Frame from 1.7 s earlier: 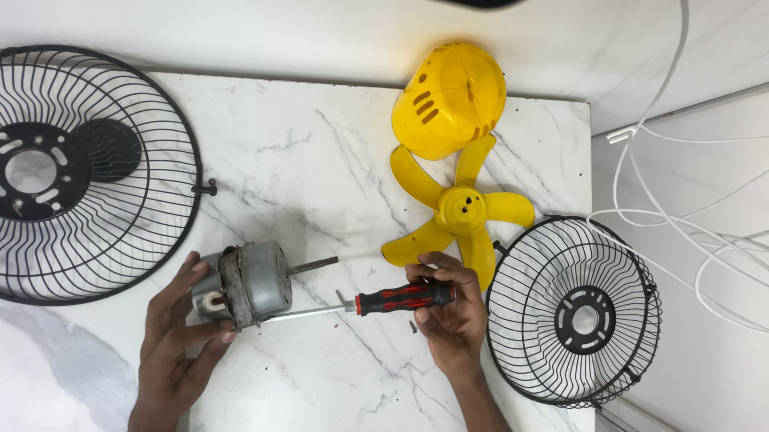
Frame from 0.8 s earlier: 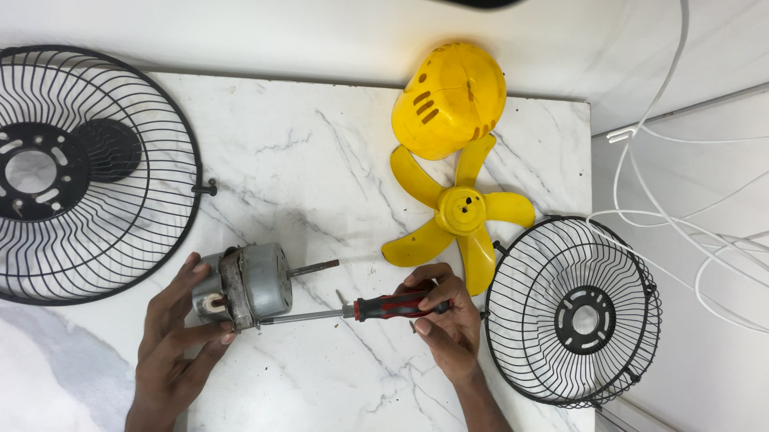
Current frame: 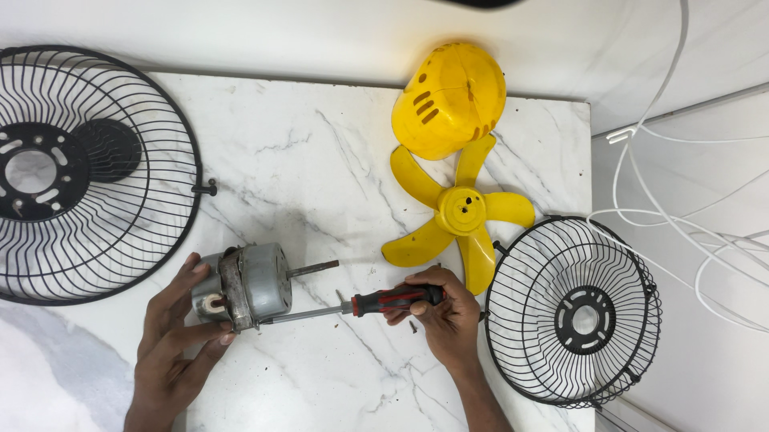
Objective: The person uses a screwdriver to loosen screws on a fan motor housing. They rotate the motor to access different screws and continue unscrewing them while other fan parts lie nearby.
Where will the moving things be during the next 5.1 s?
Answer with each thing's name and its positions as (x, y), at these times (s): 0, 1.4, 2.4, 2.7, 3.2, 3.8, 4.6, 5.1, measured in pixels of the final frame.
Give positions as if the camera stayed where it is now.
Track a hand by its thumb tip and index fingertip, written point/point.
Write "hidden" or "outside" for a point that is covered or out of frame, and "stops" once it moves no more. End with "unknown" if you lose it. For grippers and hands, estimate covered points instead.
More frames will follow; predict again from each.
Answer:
red and black screwdriver: (367, 305) (366, 302) (366, 304) (366, 307) (366, 307) (365, 307) (377, 325) (346, 332)
left hand: (237, 331)/(226, 328) (237, 331)/(226, 326) (237, 331)/(225, 324) (237, 332)/(226, 325) (237, 332)/(226, 327) (236, 331)/(224, 327) (239, 332)/(228, 327) (268, 324)/(209, 285)
right hand: (415, 305)/(410, 281) (406, 311)/(411, 283) (404, 322)/(413, 291) (401, 303)/(408, 282) (400, 305)/(408, 282) (397, 311)/(408, 286) (412, 299)/(418, 308) (373, 303)/(379, 302)

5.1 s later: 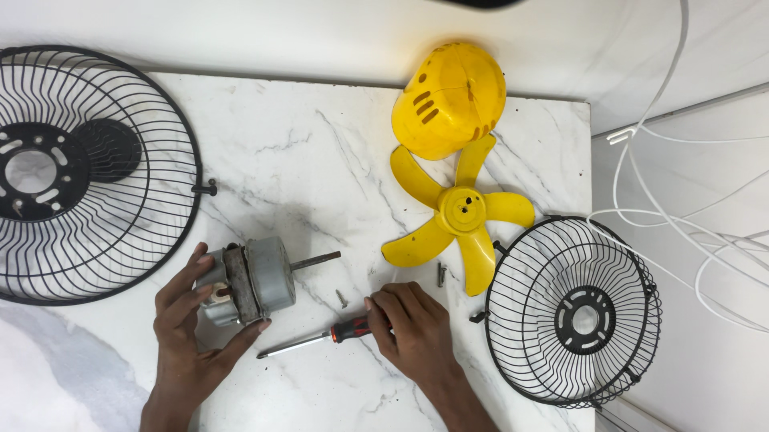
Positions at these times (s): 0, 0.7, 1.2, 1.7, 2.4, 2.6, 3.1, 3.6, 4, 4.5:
grey metal fan motor: (250, 281) (253, 286) (256, 296) (267, 304) (272, 315) (273, 318) (278, 319) (269, 304) (266, 299) (259, 286)
left hand: (268, 323)/(209, 283) (263, 329)/(222, 279) (268, 333)/(232, 291) (276, 347)/(244, 307) (275, 359)/(249, 300) (277, 364)/(253, 303) (274, 364)/(261, 314) (268, 346)/(243, 291) (278, 345)/(264, 336) (272, 329)/(251, 318)
right hand: (372, 302)/(378, 302) (302, 331)/(297, 289) (295, 320)/(280, 289) (295, 336)/(295, 269) (307, 324)/(290, 301) (312, 322)/(290, 308) (305, 335)/(298, 316) (307, 316)/(298, 286) (292, 329)/(295, 285) (300, 321)/(291, 298)

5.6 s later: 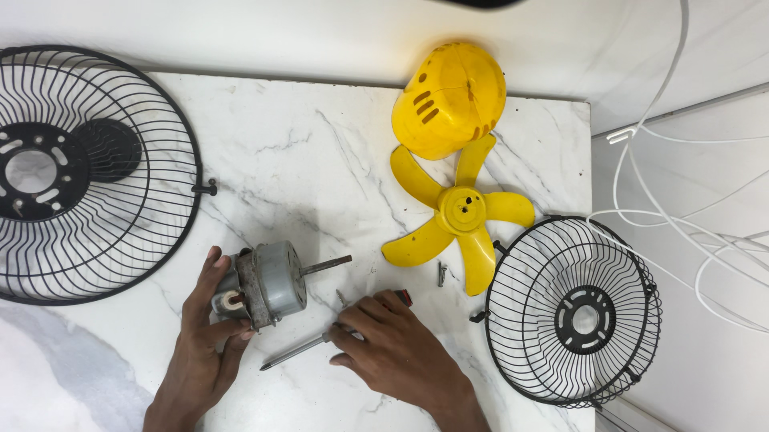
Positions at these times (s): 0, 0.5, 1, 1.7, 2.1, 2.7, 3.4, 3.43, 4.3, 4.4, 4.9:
grey metal fan motor: (261, 284) (261, 285) (252, 285) (244, 281) stops
red and black screwdriver: (345, 328) (345, 341) (306, 330) (356, 306) (364, 299) (367, 295) (367, 298) (367, 297) (368, 288) stops
left hand: (259, 325)/(243, 320) (257, 326)/(240, 319) (248, 328)/(232, 318) (232, 321)/(221, 314) stops
right hand: (342, 366)/(338, 338) (350, 356)/(348, 324) (310, 349)/(320, 331) (361, 319)/(360, 291) (384, 308)/(364, 285) (383, 303)/(367, 281) (371, 308)/(365, 285) (371, 309)/(366, 286) (416, 287)/(417, 259) (406, 295)/(414, 252) (414, 276)/(411, 258)

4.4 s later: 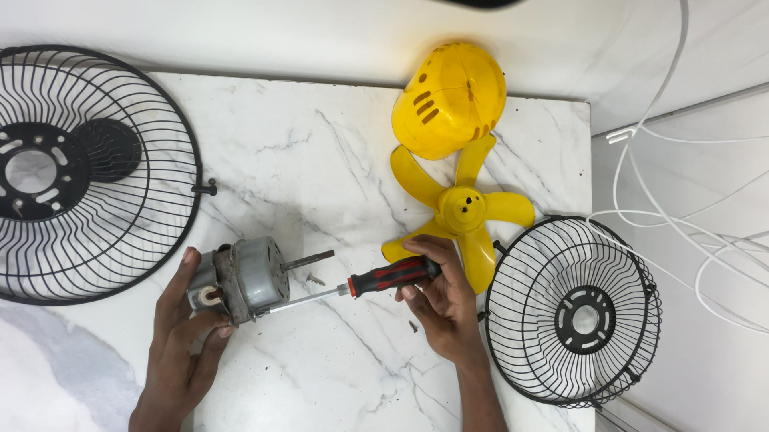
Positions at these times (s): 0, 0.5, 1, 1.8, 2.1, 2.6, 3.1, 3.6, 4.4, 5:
right hand: (404, 292)/(412, 249) (412, 274)/(409, 255) (406, 285)/(402, 263) (399, 291)/(405, 255) (402, 297)/(407, 264) (402, 291)/(405, 265) (412, 278)/(410, 259) (403, 291)/(410, 263) (404, 296)/(411, 272) (404, 284)/(412, 264)

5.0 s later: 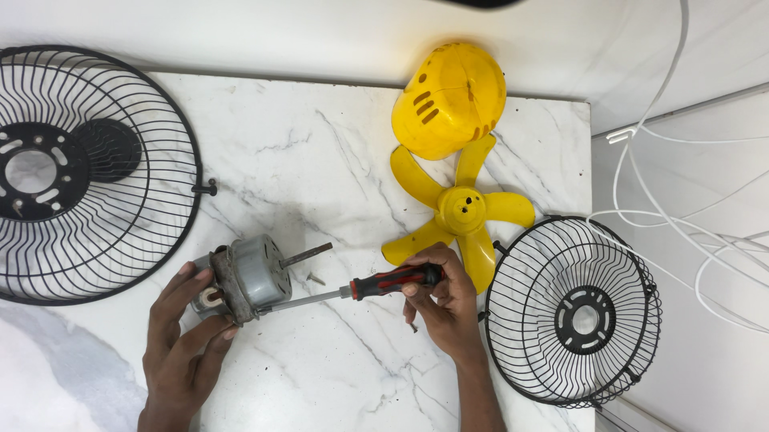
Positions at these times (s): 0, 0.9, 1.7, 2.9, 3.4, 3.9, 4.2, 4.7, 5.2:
right hand: (404, 284)/(412, 264) (408, 285)/(413, 262) (404, 299)/(414, 268) (414, 283)/(418, 266) (412, 298)/(420, 273) (412, 294)/(417, 268) (411, 288)/(412, 258) (406, 297)/(410, 267) (406, 300)/(412, 280)

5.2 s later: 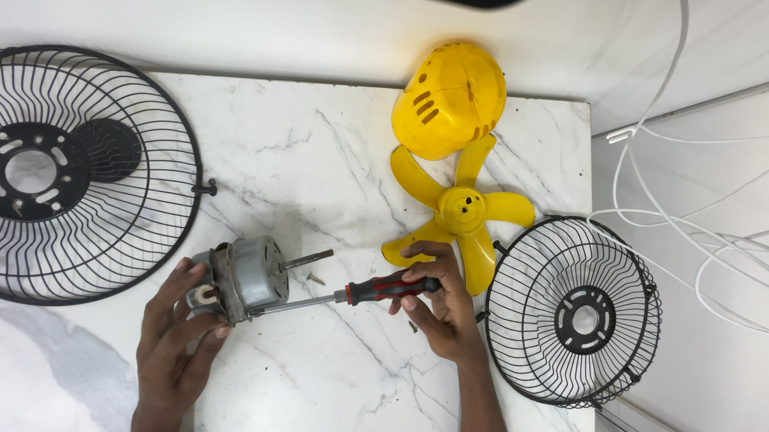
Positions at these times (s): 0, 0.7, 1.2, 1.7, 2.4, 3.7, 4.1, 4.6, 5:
right hand: (406, 300)/(412, 280) (411, 294)/(419, 270) (395, 305)/(409, 272) (402, 285)/(411, 264) (396, 297)/(410, 270) (394, 302)/(407, 278) (400, 294)/(408, 269) (391, 300)/(401, 274) (385, 309)/(395, 284)

